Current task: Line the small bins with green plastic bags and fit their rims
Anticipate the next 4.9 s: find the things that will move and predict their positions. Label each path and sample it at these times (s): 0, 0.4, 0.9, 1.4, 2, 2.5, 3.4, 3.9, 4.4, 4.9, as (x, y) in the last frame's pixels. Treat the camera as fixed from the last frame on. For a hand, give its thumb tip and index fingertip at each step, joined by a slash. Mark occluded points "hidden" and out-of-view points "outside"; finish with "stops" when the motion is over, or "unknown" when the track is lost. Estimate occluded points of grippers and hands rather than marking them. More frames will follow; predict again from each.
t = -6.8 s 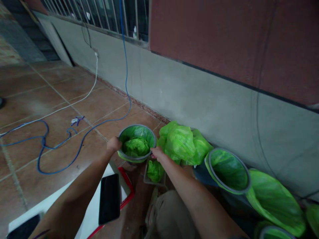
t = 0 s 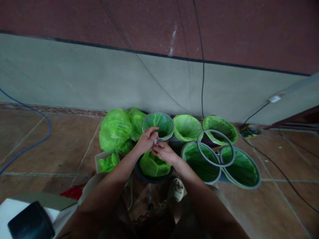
left hand: (157, 133)/(160, 129) (160, 146)/(161, 151) (171, 159)/(170, 163) (160, 146)/(161, 149) (160, 150)/(161, 152) (158, 144)/(158, 147) (165, 150)/(163, 151) (160, 146)/(159, 145) (159, 147)/(158, 145) (158, 146)/(163, 145)
right hand: (150, 146)/(152, 150) (174, 130)/(174, 131) (168, 127)/(166, 127) (165, 151)/(166, 155) (160, 152)/(160, 151) (165, 143)/(162, 145) (160, 143)/(167, 150) (161, 141)/(163, 148) (158, 155)/(159, 152) (162, 149)/(160, 150)

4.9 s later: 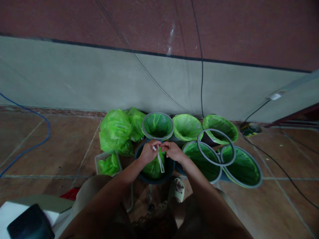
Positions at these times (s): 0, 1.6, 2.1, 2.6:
right hand: (161, 150)/(159, 151) (161, 158)/(158, 156) (155, 160)/(154, 143) (158, 144)/(161, 153)

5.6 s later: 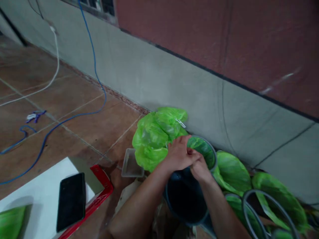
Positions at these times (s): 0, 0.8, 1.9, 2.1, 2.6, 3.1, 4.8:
empty green plastic bag: (151, 157) (216, 188) (230, 194) (223, 194) (216, 203) (222, 209) (217, 168)
left hand: (199, 156)/(193, 139) (221, 180)/(216, 183) (215, 171)/(205, 170) (229, 179)/(215, 180) (227, 201)/(218, 198) (226, 170)/(218, 168) (189, 133)/(191, 138)

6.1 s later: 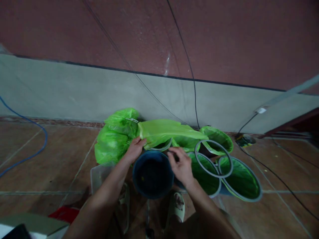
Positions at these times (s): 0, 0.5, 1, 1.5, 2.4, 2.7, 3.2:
empty green plastic bag: (170, 135) (173, 133) (211, 146) (220, 173) (206, 144) (185, 159) (168, 168)
left hand: (149, 139)/(148, 140) (162, 152)/(163, 144) (194, 154)/(185, 132) (188, 159)/(189, 141) (130, 159)/(132, 156) (134, 167)/(135, 160) (116, 175)/(113, 175)
right hand: (173, 153)/(172, 149) (171, 149)/(166, 148) (273, 171)/(265, 166) (287, 192)/(268, 181) unknown

